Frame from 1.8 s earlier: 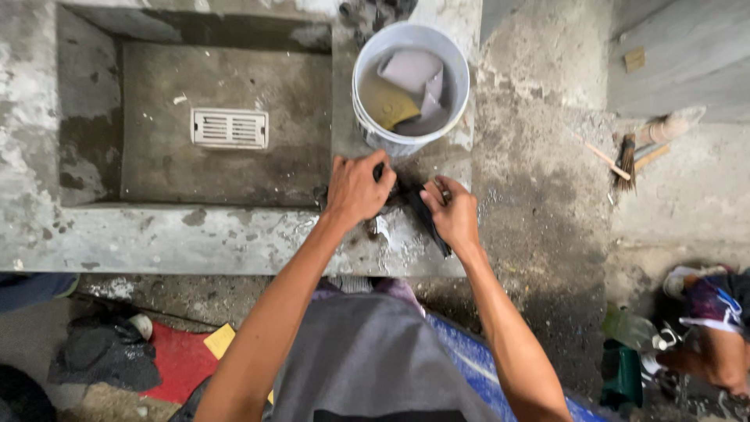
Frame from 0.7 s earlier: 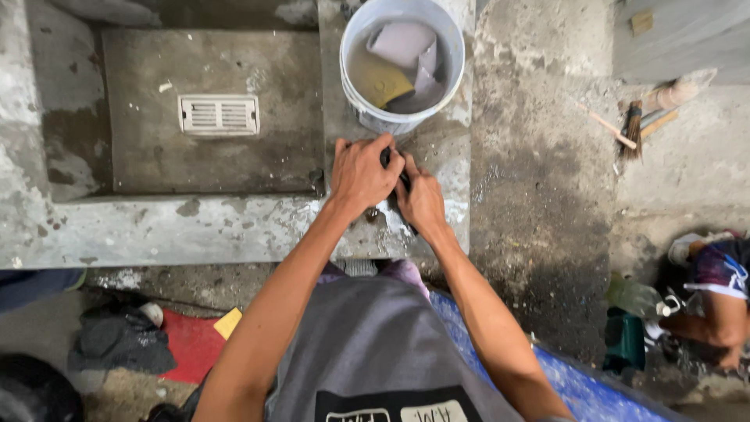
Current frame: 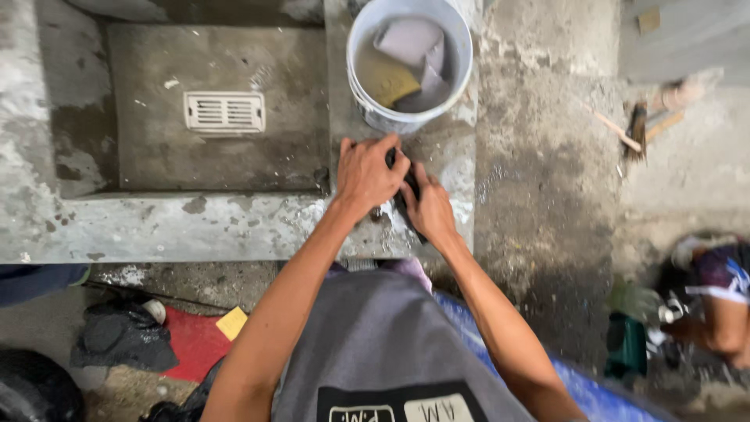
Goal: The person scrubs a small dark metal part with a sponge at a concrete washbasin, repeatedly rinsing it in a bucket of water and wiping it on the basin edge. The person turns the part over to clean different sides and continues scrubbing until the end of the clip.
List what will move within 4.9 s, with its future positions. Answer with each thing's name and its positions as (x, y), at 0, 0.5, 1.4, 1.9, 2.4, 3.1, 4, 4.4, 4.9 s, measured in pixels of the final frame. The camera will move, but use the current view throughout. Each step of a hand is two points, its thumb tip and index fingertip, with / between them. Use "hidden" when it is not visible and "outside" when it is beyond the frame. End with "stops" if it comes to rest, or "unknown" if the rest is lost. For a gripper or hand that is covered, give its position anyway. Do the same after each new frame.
dark metal bracket: (391, 168) (392, 170) (394, 170) (397, 174) (398, 175) (396, 177) (397, 176) (397, 180) (377, 190)
yellow sponge wrapped in black sandpaper: (409, 205) (403, 201) (410, 198) (411, 208) (411, 199) (408, 220) (409, 201) (409, 203) (433, 232)
left hand: (404, 156)/(397, 149) (405, 159)/(397, 155) (406, 163)/(398, 159) (409, 167)/(401, 161) (413, 170)/(404, 160) (410, 167)/(402, 155) (408, 168)/(401, 161) (407, 173)/(401, 169) (359, 177)/(360, 172)
right hand: (403, 181)/(415, 160) (407, 185)/(415, 158) (408, 190)/(423, 164) (407, 189)/(419, 166) (408, 190)/(413, 167) (404, 189)/(407, 166) (406, 198)/(408, 170) (409, 198)/(419, 172) (431, 218)/(449, 203)

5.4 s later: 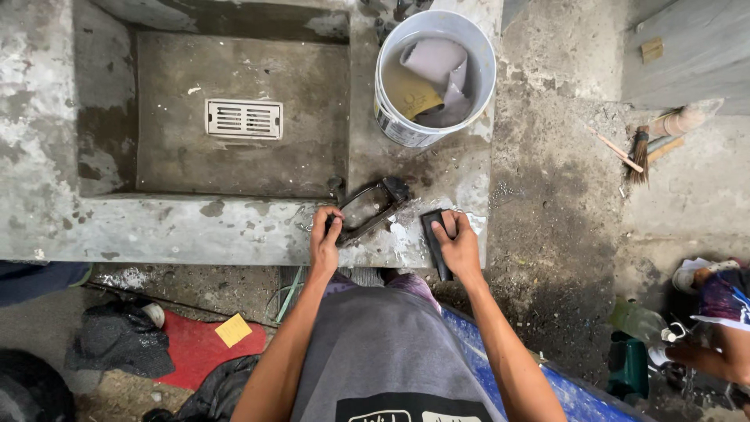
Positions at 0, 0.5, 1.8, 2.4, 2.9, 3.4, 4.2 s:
dark metal bracket: (370, 207) (400, 206) (401, 218) (402, 219) (403, 198) (405, 204) (405, 207)
yellow sponge wrapped in black sandpaper: (437, 240) (437, 243) (439, 247) (404, 251) stops
left hand: (338, 218)/(338, 217) (389, 209)/(417, 188) (415, 216)/(397, 203) (417, 217)/(406, 206) (416, 193)/(404, 181) (417, 200)/(407, 190) (421, 205)/(411, 196)
right hand: (435, 224)/(448, 215) (437, 225)/(447, 219) (443, 226)/(456, 221) (411, 217)/(424, 198) (403, 223)/(413, 194) (403, 223)/(415, 195) (402, 217)/(405, 207)

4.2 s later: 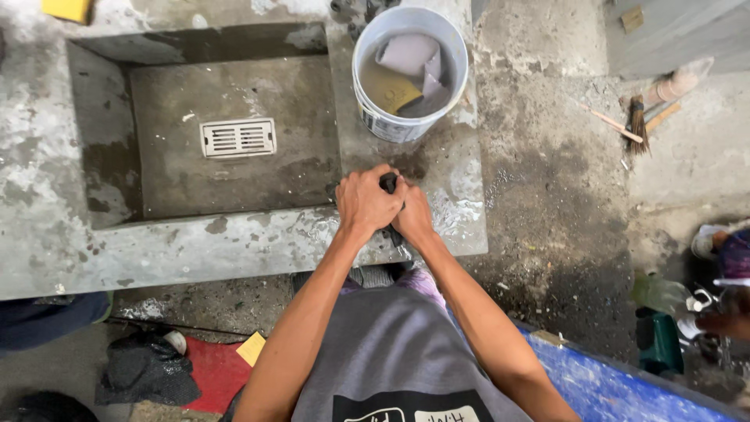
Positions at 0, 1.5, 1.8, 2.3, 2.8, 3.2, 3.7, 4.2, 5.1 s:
dark metal bracket: (388, 185) (397, 192) (395, 191) (392, 190) (386, 194) (382, 187) (377, 182) (372, 177) (354, 161)
yellow sponge wrapped in black sandpaper: (396, 234) (415, 235) (421, 236) (421, 244) (405, 236) (408, 238) (402, 226) (399, 228) (378, 207)
left hand: (403, 180)/(393, 174) (408, 189)/(395, 188) (403, 186)/(392, 179) (402, 187)/(388, 171) (396, 191)/(384, 189) (392, 184)/(378, 169) (385, 179)/(377, 176) (381, 175)/(368, 160) (363, 159)/(351, 149)
right hand: (390, 201)/(392, 190) (396, 213)/(394, 203) (399, 211)/(397, 206) (401, 215)/(403, 209) (378, 210)/(374, 190) (381, 206)/(370, 179) (374, 206)/(367, 185) (368, 205)/(356, 182) (344, 180)/(340, 159)

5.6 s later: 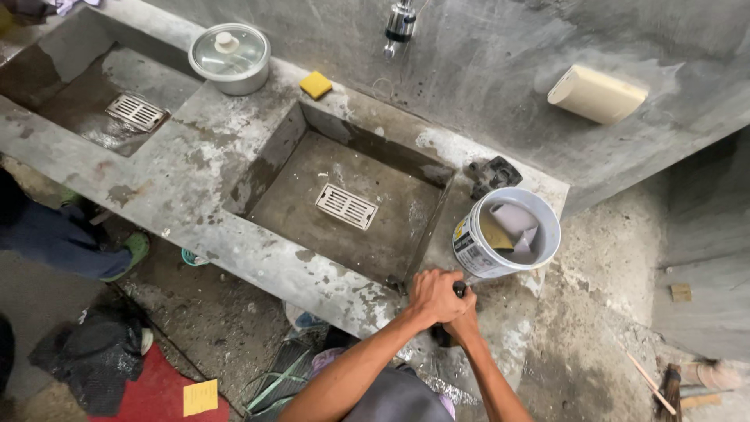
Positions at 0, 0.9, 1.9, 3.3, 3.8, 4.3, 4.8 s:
dark metal bracket: (458, 291) (426, 312) (411, 326) (400, 309) (402, 311) (405, 316) (437, 309)
yellow sponge wrapped in black sandpaper: (445, 333) (450, 326) (425, 319) (390, 328) (391, 331) (455, 348) (486, 358)
left hand: (469, 294)/(458, 285) (424, 327)/(419, 318) (413, 332)/(403, 324) (385, 333)/(374, 319) (384, 331)/(373, 317) (390, 353)/(382, 318) (419, 320)/(411, 317)
right hand: (432, 298)/(441, 279) (456, 298)/(469, 303) (424, 303)/(429, 294) (391, 322)/(395, 315) (395, 326)/(398, 320) (466, 334)/(477, 334) (490, 341)/(510, 334)

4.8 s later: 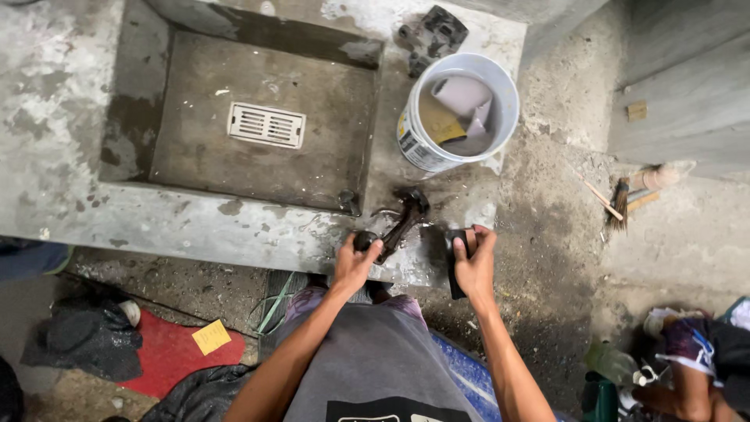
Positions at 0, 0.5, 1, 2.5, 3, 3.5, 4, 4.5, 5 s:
dark metal bracket: (396, 224) (407, 227) (408, 225) (410, 216) (406, 229) (413, 238) (434, 244) stops
yellow sponge wrapped in black sandpaper: (457, 259) (446, 243) (429, 231) (398, 243) (429, 216) (443, 261) (448, 265) (441, 243) (443, 245)
left hand: (379, 243)/(370, 240) (376, 234)/(365, 227) (399, 243)/(385, 241) (385, 249)/(387, 234) (391, 243)/(384, 239) (396, 260)/(392, 228) (442, 246)/(439, 232) (433, 238)/(430, 208) (431, 243)/(430, 210)
right hand: (459, 241)/(479, 227) (448, 222)/(463, 212) (438, 205)/(442, 196) (412, 232)/(418, 213) (423, 224)/(428, 207) (446, 225)/(432, 227) (465, 239)/(437, 240) (442, 232)/(441, 226) (445, 225)/(444, 227)

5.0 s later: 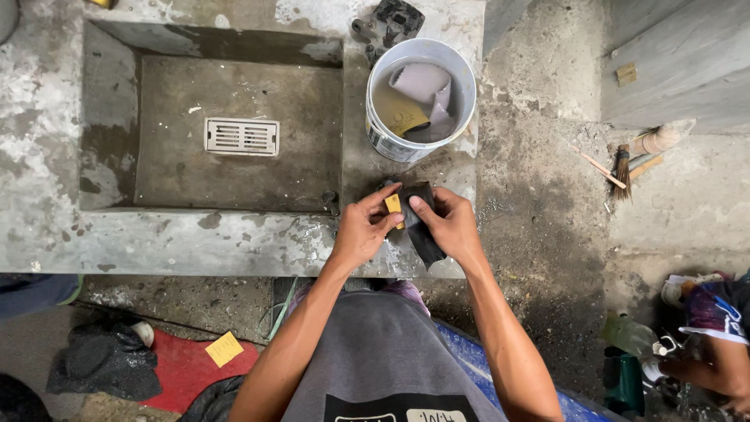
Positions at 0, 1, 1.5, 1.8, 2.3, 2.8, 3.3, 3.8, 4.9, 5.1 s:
dark metal bracket: (385, 210) (385, 210) (385, 210) (385, 210) (385, 210) (385, 210) (385, 210) (373, 228) (370, 220) (376, 224)
yellow sponge wrapped in black sandpaper: (416, 220) (409, 220) (403, 220) (413, 213) (421, 208) (420, 212) (402, 250) (401, 209) (387, 225) (400, 212)
left hand: (403, 219)/(399, 184) (395, 215)/(393, 189) (391, 215)/(387, 187) (394, 215)/(390, 189) (407, 228)/(401, 216) (406, 233)/(402, 219) (411, 258)/(411, 241) (380, 249)/(363, 238) (366, 249)/(364, 239) (367, 240)/(361, 237)
right hand: (415, 198)/(416, 201) (409, 213)/(416, 201) (410, 214)/(408, 202) (433, 190)/(424, 186) (438, 182)/(431, 181) (432, 191)/(433, 188) (411, 264)/(406, 228) (399, 202)/(409, 189) (383, 220)/(394, 205) (386, 218)/(400, 204)

